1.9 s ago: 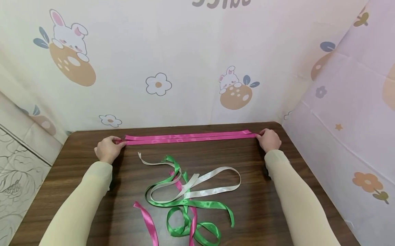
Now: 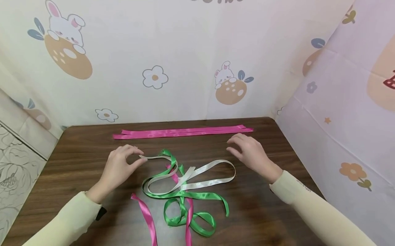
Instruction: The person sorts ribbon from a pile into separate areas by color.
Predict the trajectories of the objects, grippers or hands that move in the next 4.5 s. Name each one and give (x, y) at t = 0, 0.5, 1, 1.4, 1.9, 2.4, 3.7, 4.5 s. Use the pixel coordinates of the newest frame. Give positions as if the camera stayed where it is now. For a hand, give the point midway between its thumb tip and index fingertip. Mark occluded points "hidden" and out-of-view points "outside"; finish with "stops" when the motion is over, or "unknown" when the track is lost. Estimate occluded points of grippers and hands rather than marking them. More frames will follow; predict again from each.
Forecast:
pink satin ribbon: (188, 225) (188, 225) (188, 225) (188, 225) (188, 225) (188, 226) (175, 212) (172, 190)
left hand: (149, 158) (170, 183) (184, 203) (190, 213) (193, 217) (196, 218) (186, 209) (173, 196)
right hand: (234, 146) (219, 171) (211, 185) (204, 196) (199, 205) (199, 206) (207, 199) (218, 182)

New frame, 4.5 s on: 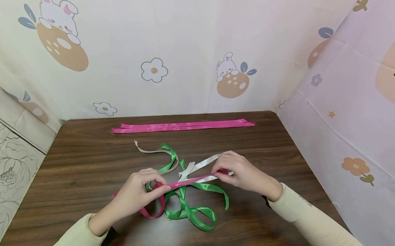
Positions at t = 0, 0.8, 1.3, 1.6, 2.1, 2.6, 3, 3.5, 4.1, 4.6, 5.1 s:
pink satin ribbon: (172, 186) (168, 172) (175, 168) (181, 164) (189, 155) (189, 149) (188, 143) (187, 136) stops
left hand: (174, 191) (154, 180) (149, 178) (145, 177) (133, 169) (119, 159) (116, 150) (114, 139) (121, 133) (127, 133) (127, 133)
right hand: (219, 177) (236, 162) (247, 155) (255, 151) (268, 145) (274, 142) (273, 139) (271, 135) (267, 129) (262, 129) (259, 131)

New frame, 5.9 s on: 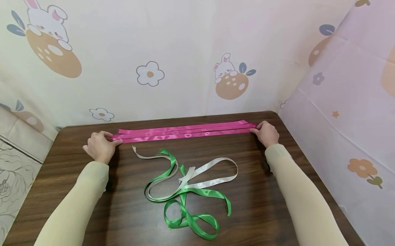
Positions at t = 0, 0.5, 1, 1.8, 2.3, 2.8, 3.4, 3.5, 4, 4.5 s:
white satin ribbon: (156, 182) (156, 182) (156, 182) (156, 182) (156, 182) (156, 182) (154, 185) (153, 186) (154, 196) (151, 197)
green satin ribbon: (161, 201) (161, 201) (161, 201) (161, 201) (161, 201) (161, 201) (161, 201) (161, 202) (160, 208) (159, 209)
left hand: (120, 139) (121, 138) (119, 135) (133, 141) (159, 145) (181, 158) (179, 169) (178, 171) (166, 184) (159, 196)
right hand: (261, 130) (262, 129) (267, 126) (256, 132) (245, 142) (238, 151) (234, 160) stops

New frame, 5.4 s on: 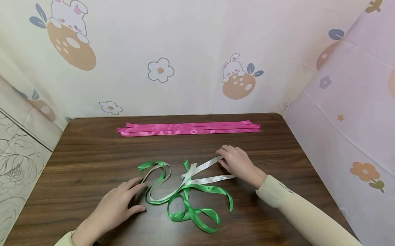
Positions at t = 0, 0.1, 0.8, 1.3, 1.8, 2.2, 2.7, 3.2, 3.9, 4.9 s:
white satin ribbon: (156, 186) (156, 186) (156, 186) (156, 186) (172, 168) (170, 164) (171, 168) (183, 176) (191, 170) (201, 149)
left hand: (151, 197) (149, 195) (149, 187) (171, 187) (183, 185) (188, 185) (186, 185) (184, 182) (181, 179) (151, 165)
right hand: (223, 158) (221, 159) (196, 174) (194, 174) (196, 175) (197, 175) (204, 169) (225, 159) (262, 145) (288, 135)

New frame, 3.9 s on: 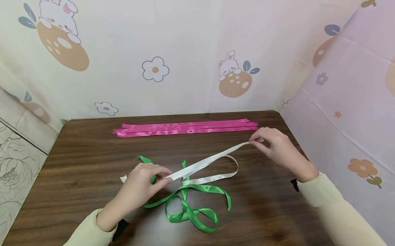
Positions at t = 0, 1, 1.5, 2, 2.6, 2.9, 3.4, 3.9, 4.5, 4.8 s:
white satin ribbon: (186, 172) (196, 150) (193, 135) (192, 137) (192, 141) stops
left hand: (178, 180) (147, 166) (133, 145) (135, 142) (137, 144) (136, 144) (132, 143) (131, 140) (152, 138) (169, 144)
right hand: (259, 143) (285, 132) (275, 130) (263, 133) (259, 137) (259, 137) (261, 136) (267, 134) (261, 136) (256, 141)

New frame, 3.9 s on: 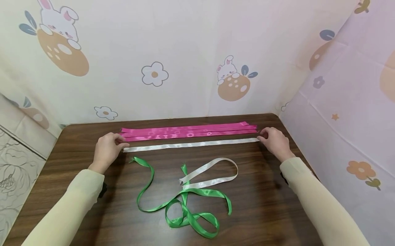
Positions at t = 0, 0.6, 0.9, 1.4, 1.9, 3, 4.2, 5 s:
white satin ribbon: (237, 167) (237, 167) (237, 167) (237, 167) (237, 167) (238, 163) (206, 149) (199, 148)
left hand: (131, 145) (152, 142) (169, 148) (195, 160) (207, 167) (207, 171) (165, 149) (150, 150)
right hand: (267, 137) (260, 139) (255, 144) (248, 154) (243, 159) (246, 165) (260, 151) (260, 145)

